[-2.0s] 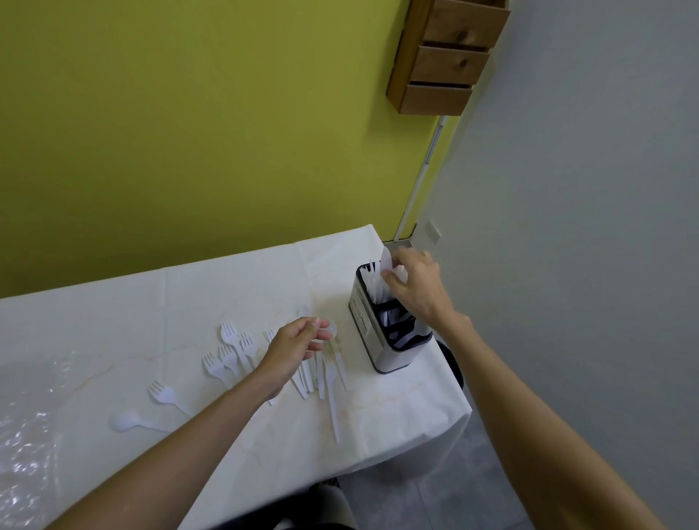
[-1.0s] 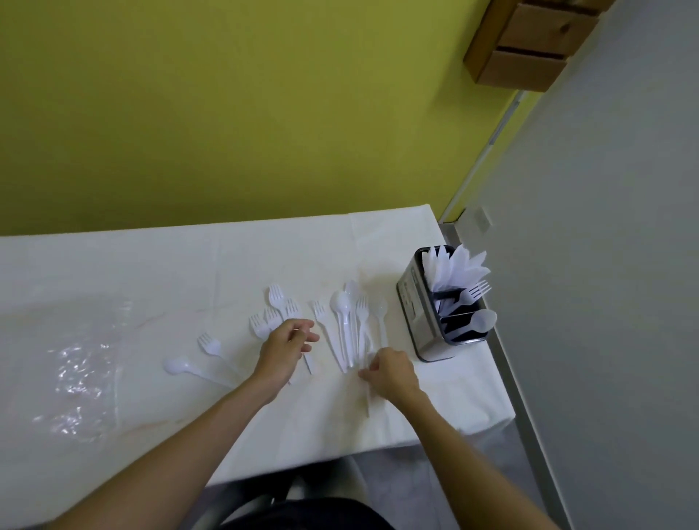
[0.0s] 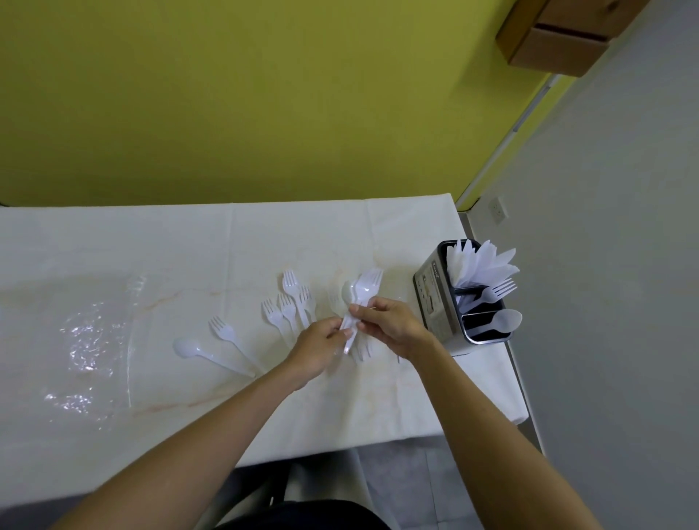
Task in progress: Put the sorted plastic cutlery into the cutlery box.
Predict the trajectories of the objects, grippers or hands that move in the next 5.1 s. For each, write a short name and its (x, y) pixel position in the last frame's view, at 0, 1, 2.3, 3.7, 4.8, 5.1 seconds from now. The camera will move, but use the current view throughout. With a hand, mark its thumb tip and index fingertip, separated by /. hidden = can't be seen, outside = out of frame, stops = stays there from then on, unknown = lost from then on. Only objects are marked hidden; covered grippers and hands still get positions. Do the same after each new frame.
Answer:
bunch of white plastic forks: (360, 301) (270, 303) (175, 327) (174, 326) (135, 349) (193, 326)
second bunch of white plastic forks: (289, 311) (289, 311) (289, 311) (281, 327) (220, 344) (293, 318)
white plastic spoon: hidden hidden (300, 288) (313, 304) stops
white plastic spoon: (205, 355) (205, 355) (205, 355) (205, 355) (191, 358) (266, 316)
left hand: (348, 328)/(356, 332) (275, 336)/(283, 326) (194, 364)/(196, 353) (178, 351)/(198, 345) (160, 368)/(169, 366) (205, 352)/(213, 340)
right hand: (352, 311)/(365, 315) (343, 324)/(351, 325) (302, 303)/(306, 311) (281, 334)/(288, 332) (224, 363)/(232, 348) (287, 336)/(294, 333)

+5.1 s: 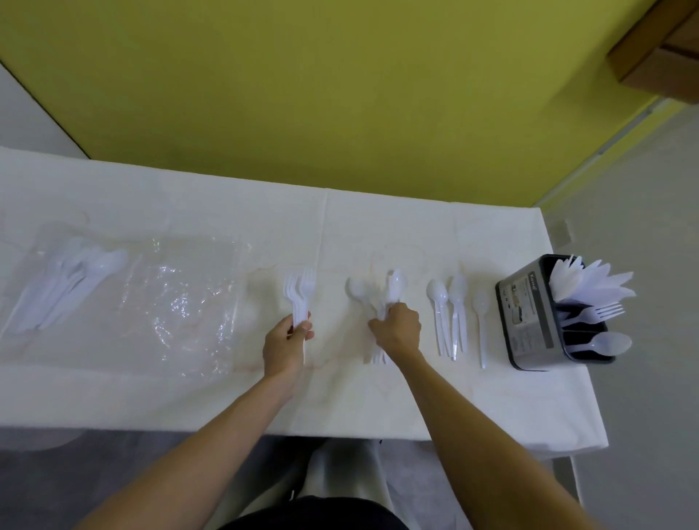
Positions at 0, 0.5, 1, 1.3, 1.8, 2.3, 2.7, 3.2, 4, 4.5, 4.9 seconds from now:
bunch of white plastic forks: (298, 297) (442, 278) (585, 282) (595, 304) (592, 315) stops
second bunch of white plastic forks: (382, 306) (561, 316) (642, 305) (616, 316) (622, 318) stops
white plastic spoon: (394, 293) (394, 293) (394, 293) (394, 293) (394, 293) (394, 293) (405, 295) (404, 299) (388, 304) (408, 293) (416, 291)
white plastic spoon: (364, 299) (411, 308) (411, 308) (411, 308) (411, 308) (388, 300) (401, 299) (422, 310) (405, 314) (425, 310) (433, 309)
white plastic fork: hidden hidden hidden hidden hidden hidden hidden (438, 315) (422, 310) (582, 303) (602, 319)
bunch of white plastic spoons: (450, 310) (450, 310) (450, 310) (450, 310) (450, 310) (450, 310) (455, 306) (475, 311) (489, 317) stops
left hand: (304, 323)/(311, 313) (434, 297)/(437, 299) (599, 305)/(594, 306) (585, 318)/(575, 320) (499, 309)/(510, 298) (390, 319)/(373, 310) (414, 317)/(386, 308) (404, 323)/(401, 326) (396, 324)/(388, 327) (411, 318)/(406, 319) (418, 317)/(414, 317)
right hand: (375, 322)/(382, 321) (518, 317)/(528, 319) (617, 309)/(624, 329) (602, 323)/(616, 329) (635, 327)/(629, 303) (444, 313)/(483, 314) (448, 317)/(462, 315) (453, 322)/(460, 333) (435, 328)/(441, 328) (592, 300)/(599, 307) (576, 322)/(577, 323)

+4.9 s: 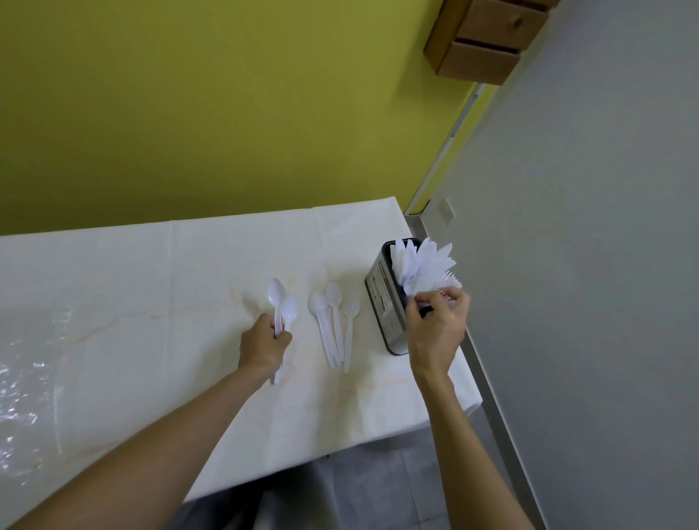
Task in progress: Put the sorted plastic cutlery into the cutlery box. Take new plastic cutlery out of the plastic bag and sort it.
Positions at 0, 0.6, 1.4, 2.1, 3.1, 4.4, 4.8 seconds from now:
clear plastic bag: (31, 391) (31, 391) (31, 391) (31, 391) (31, 391) (86, 376) (89, 392)
white plastic spoon: (276, 308) (269, 311) (307, 271) (434, 288) hidden hidden hidden
white plastic spoon: (287, 323) (281, 322) (317, 288) (442, 307) hidden hidden hidden
bunch of white plastic spoons: (333, 321) (331, 315) (378, 299) (473, 308) (433, 317) stops
bundle of mixed white plastic cutlery: hidden hidden hidden hidden outside outside (24, 393)
left hand: (283, 334)/(280, 335) (278, 335)/(275, 337) (317, 298)/(319, 299) (426, 311)/(418, 316) (225, 312)/(237, 290) (191, 329)/(200, 337) (255, 294)/(249, 308)
right hand: (414, 300)/(415, 301) (322, 326)/(366, 317) (359, 317)/(363, 322) (451, 314)/(452, 326) (315, 310)/(317, 275) (244, 338)/(265, 337) (235, 359)/(271, 342)

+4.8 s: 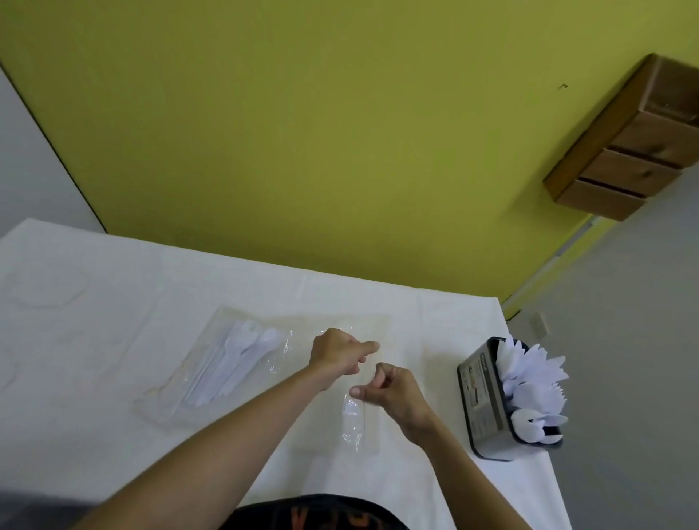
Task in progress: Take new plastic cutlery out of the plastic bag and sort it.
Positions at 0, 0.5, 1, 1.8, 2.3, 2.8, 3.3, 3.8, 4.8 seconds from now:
clear plastic bag: (278, 377) (277, 368) (270, 361) (305, 366) (312, 367) (318, 374) (343, 382) (382, 364) (377, 349)
bundle of mixed white plastic cutlery: (232, 363) (232, 361) (235, 360) (256, 364) (252, 365) (264, 364) (308, 371) (351, 371) (359, 356)
left hand: (375, 346)/(365, 357) (360, 347)/(365, 350) (346, 337)/(358, 346) (377, 308)/(370, 330) (320, 352)/(309, 331) (237, 362)/(221, 371) (284, 328)/(283, 342) (329, 306)/(343, 320) (301, 295)/(302, 306)
right hand: (348, 397)/(382, 392) (374, 350)/(367, 356) (374, 335)/(372, 351) (389, 328)/(387, 361) (388, 309)/(375, 302) (364, 365)/(353, 359) (342, 374)/(344, 401) (349, 366)/(332, 374) (343, 346)/(346, 352)

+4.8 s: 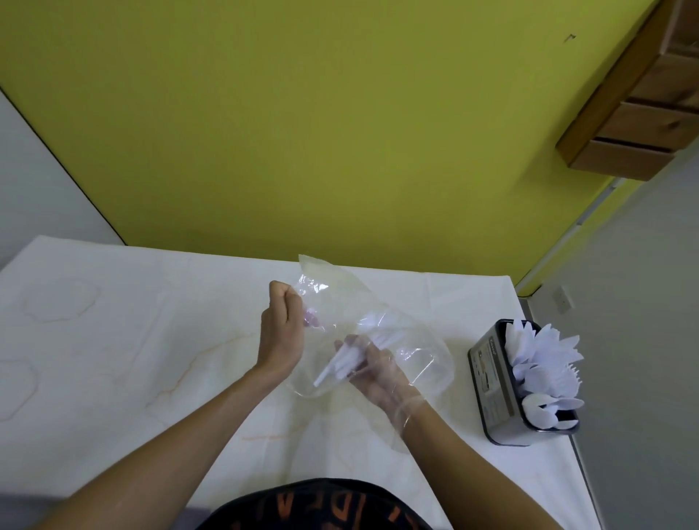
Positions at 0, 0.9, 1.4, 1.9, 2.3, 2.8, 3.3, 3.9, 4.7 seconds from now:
clear plastic bag: (366, 344) (286, 392) (174, 372) (153, 368) stops
bundle of mixed white plastic cutlery: (355, 350) (404, 391) (364, 378) (340, 388) (337, 388) (333, 375) (335, 371) (330, 369) (330, 369)
white plastic fork: hidden hidden hidden hidden (376, 365) (378, 366) (401, 367) (400, 361) (400, 361)
white plastic knife: hidden hidden hidden hidden hidden hidden (378, 391) (377, 368) (331, 360)
left hand: (290, 293)/(292, 303) (338, 397)/(310, 361) (191, 374)/(178, 341) (302, 386)/(303, 350) (301, 400)/(292, 388) (352, 415)/(358, 378) (340, 417)/(345, 381) (350, 383)/(353, 379) (331, 391)/(332, 378)
right hand: (337, 341)/(344, 346) (394, 406)/(396, 400) (352, 393)/(374, 371) (358, 402)/(385, 371) (372, 386)/(384, 378) (388, 384)/(388, 376) (404, 386)/(407, 383) (380, 381)/(389, 384) (357, 379)/(369, 386)

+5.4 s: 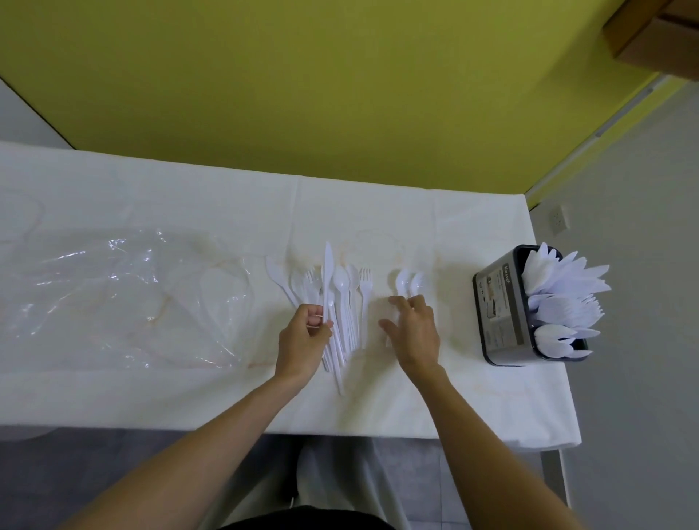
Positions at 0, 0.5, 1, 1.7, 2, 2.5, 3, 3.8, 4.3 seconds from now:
bundle of mixed white plastic cutlery: (339, 311) (351, 310) (365, 304) (375, 308) (376, 308) (375, 309) (377, 304) (392, 307) (392, 307)
white plastic knife: (327, 286) (319, 288) (317, 289) (322, 289) (319, 289) (312, 290) (307, 287) (310, 289) (290, 294)
left hand: (326, 320)/(324, 312) (317, 323)/(314, 314) (316, 324)/(313, 314) (318, 324)/(316, 314) (314, 325)/(313, 314) (308, 326)/(306, 318) (304, 322)/(302, 315) (305, 317)/(309, 315) (279, 324)/(289, 319)
right hand: (384, 319)/(393, 298) (366, 309)/(371, 316) (352, 319)/(366, 291) (377, 326)/(386, 293) (378, 325)/(379, 302) (370, 328)/(368, 302) (356, 335)/(362, 320) (332, 294)/(340, 307) (360, 309)/(374, 304)

